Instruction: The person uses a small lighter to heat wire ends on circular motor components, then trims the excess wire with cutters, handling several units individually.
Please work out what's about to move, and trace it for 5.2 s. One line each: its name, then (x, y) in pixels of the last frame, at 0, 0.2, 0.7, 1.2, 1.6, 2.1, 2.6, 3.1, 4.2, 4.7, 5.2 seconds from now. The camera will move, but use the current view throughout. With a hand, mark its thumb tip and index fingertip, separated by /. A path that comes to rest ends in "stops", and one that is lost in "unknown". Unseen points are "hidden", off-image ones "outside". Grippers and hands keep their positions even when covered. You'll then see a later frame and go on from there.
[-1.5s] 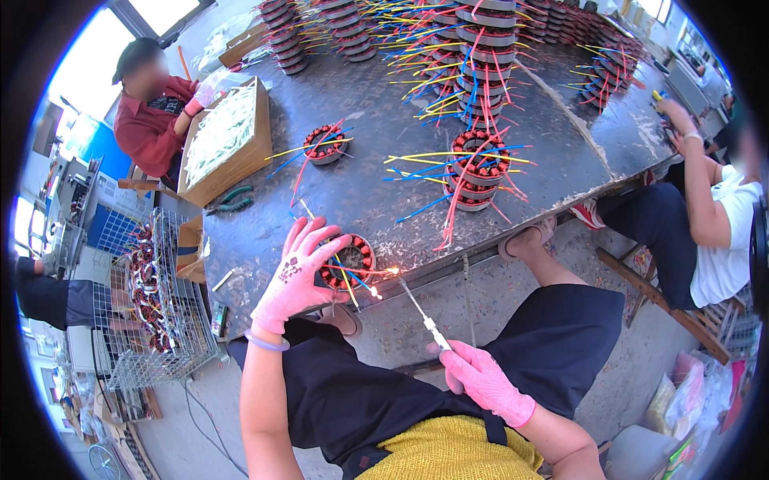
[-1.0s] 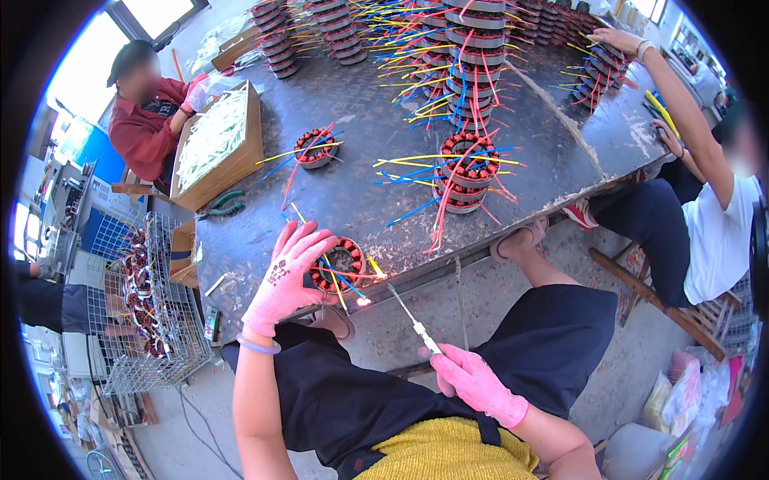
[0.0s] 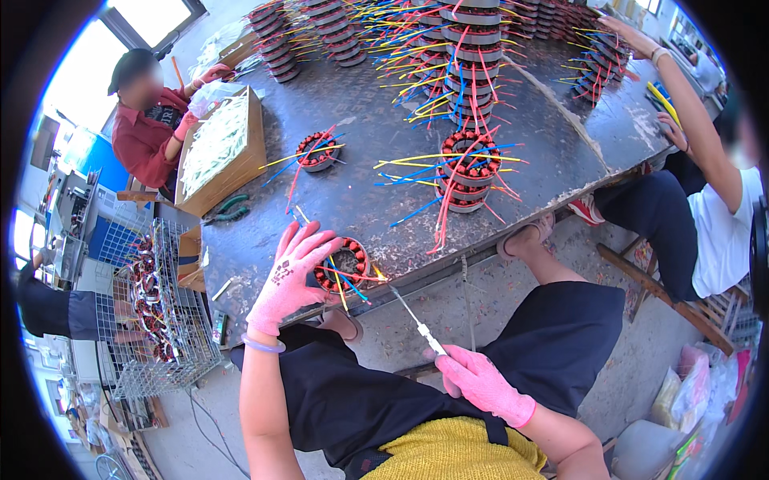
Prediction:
slim gas torch with white body: (424, 331) (424, 331) (426, 330) (424, 330) (424, 330) (423, 330) (423, 330) hidden (424, 330) (444, 328) (490, 320)
round motor stator with colored wires: (341, 266) (341, 266) (341, 265) (340, 265) (340, 265) (340, 266) (340, 266) (341, 266) (341, 266) (341, 271) (314, 275)

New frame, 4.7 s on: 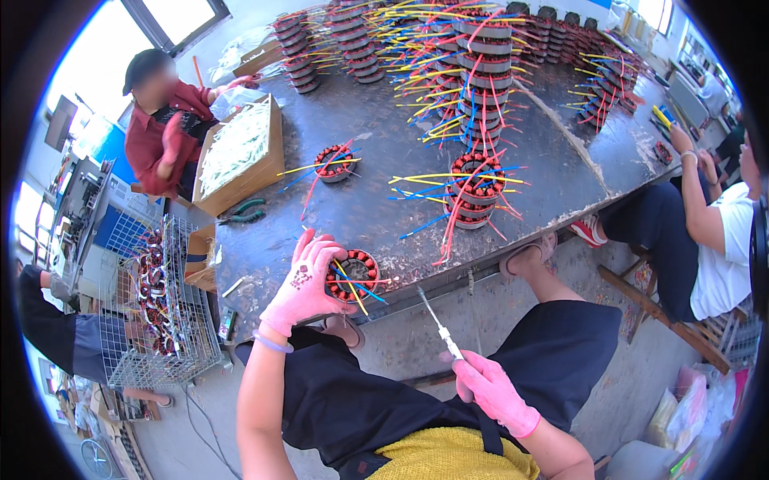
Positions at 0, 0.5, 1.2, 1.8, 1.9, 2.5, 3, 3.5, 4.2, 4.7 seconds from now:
slim gas torch with white body: (445, 335) (489, 327) (505, 320) (505, 319) (505, 321) (550, 288) (557, 277) (553, 278) (549, 289) (529, 310)
round motor stator with colored wires: (351, 276) (332, 272) (312, 300) (319, 298) (319, 295) (324, 155) (331, 157) stops
round motor stator with colored wires: (477, 176) (477, 176) (477, 176) (477, 176) (477, 176) (477, 176) (477, 176) (477, 176) (478, 178) (399, 199)
left hand: (349, 306)/(346, 252) (351, 316)/(334, 232) (299, 379)/(330, 241) (286, 380)/(339, 240) (291, 377)/(339, 240) (334, 175)/(314, 132) (344, 180)/(323, 138) (343, 179)/(322, 138) (486, 216)/(454, 148) (415, 238)/(392, 152)
right hand: (457, 363)/(441, 359) (500, 361)/(481, 354) (517, 353)/(495, 348) (517, 353)/(494, 351) (516, 353)/(495, 351) (556, 319)/(554, 345) (564, 310)/(542, 309) (561, 311)/(541, 316) (556, 322)/(535, 315) (539, 348)/(517, 337)

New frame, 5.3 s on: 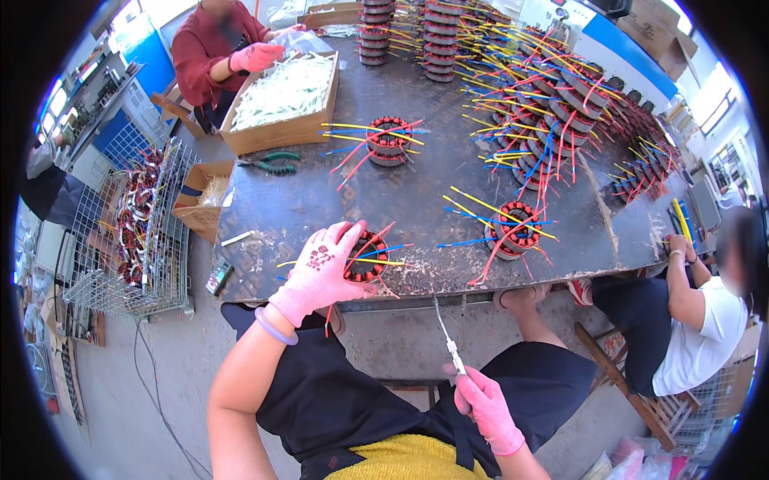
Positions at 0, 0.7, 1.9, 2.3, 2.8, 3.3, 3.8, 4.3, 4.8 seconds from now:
slim gas torch with white body: (452, 347) (427, 351) (428, 352) (426, 352) stops
right hand: (459, 378)/(444, 370) (438, 379)/(423, 372) (438, 379)/(422, 373) (436, 380)/(420, 374) stops

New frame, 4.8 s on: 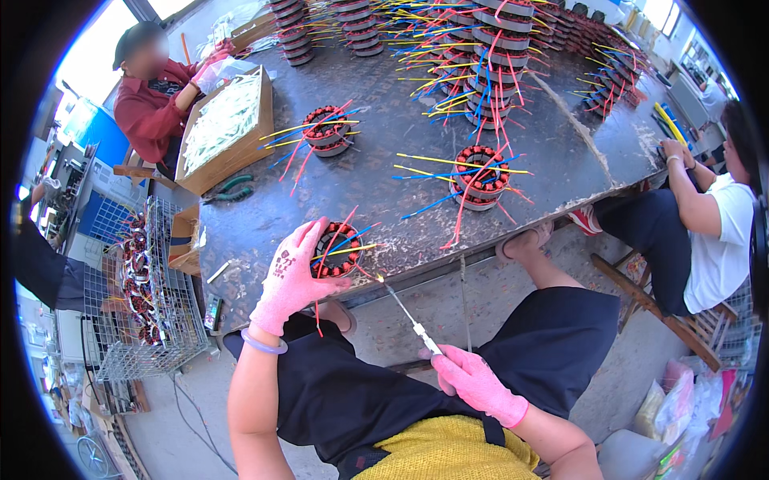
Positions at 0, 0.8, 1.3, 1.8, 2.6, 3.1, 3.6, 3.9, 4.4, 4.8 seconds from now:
left hand: (344, 283)/(324, 218) (342, 282)/(324, 218) (346, 284)/(324, 218) (341, 284)/(324, 218) (348, 291)/(337, 222) stops

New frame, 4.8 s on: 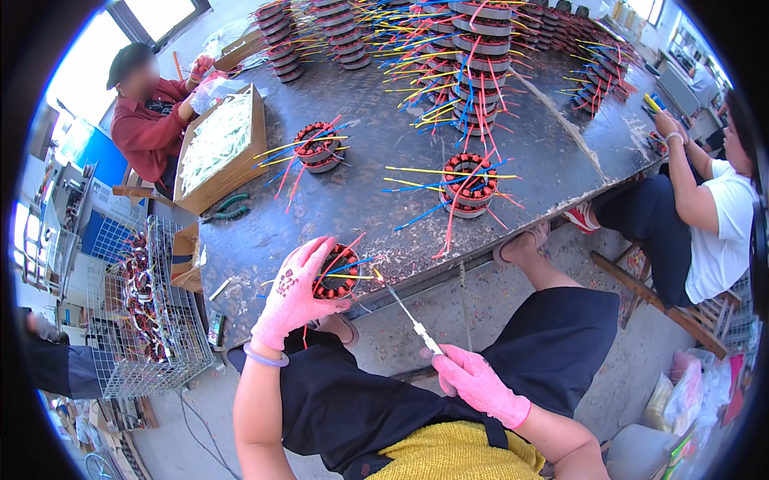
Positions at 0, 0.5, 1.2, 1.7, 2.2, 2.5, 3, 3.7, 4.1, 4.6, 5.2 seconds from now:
slim gas torch with white body: (419, 329) (420, 329) (418, 329) (421, 330) (439, 319) (453, 310) (452, 312) (438, 328) (428, 331) stops
round motor stator with colored wires: (333, 271) (333, 271) (332, 272) (333, 272) (319, 268) (315, 267) (309, 264) (333, 277) stops
left hand: (345, 305)/(331, 239) (342, 304)/(330, 239) (343, 304)/(330, 240) (345, 304)/(330, 239) (343, 302)/(311, 231) (345, 298)/(298, 225) (340, 295)/(279, 225) (344, 311)/(335, 244) stops
right hand: (437, 359)/(421, 357) (434, 360)/(420, 355) (435, 359)/(419, 357) (437, 359)/(419, 357) (453, 351)/(437, 346) (467, 343)/(451, 338) (465, 344)/(450, 339) (453, 358)/(438, 352) (444, 360)/(430, 356) stops

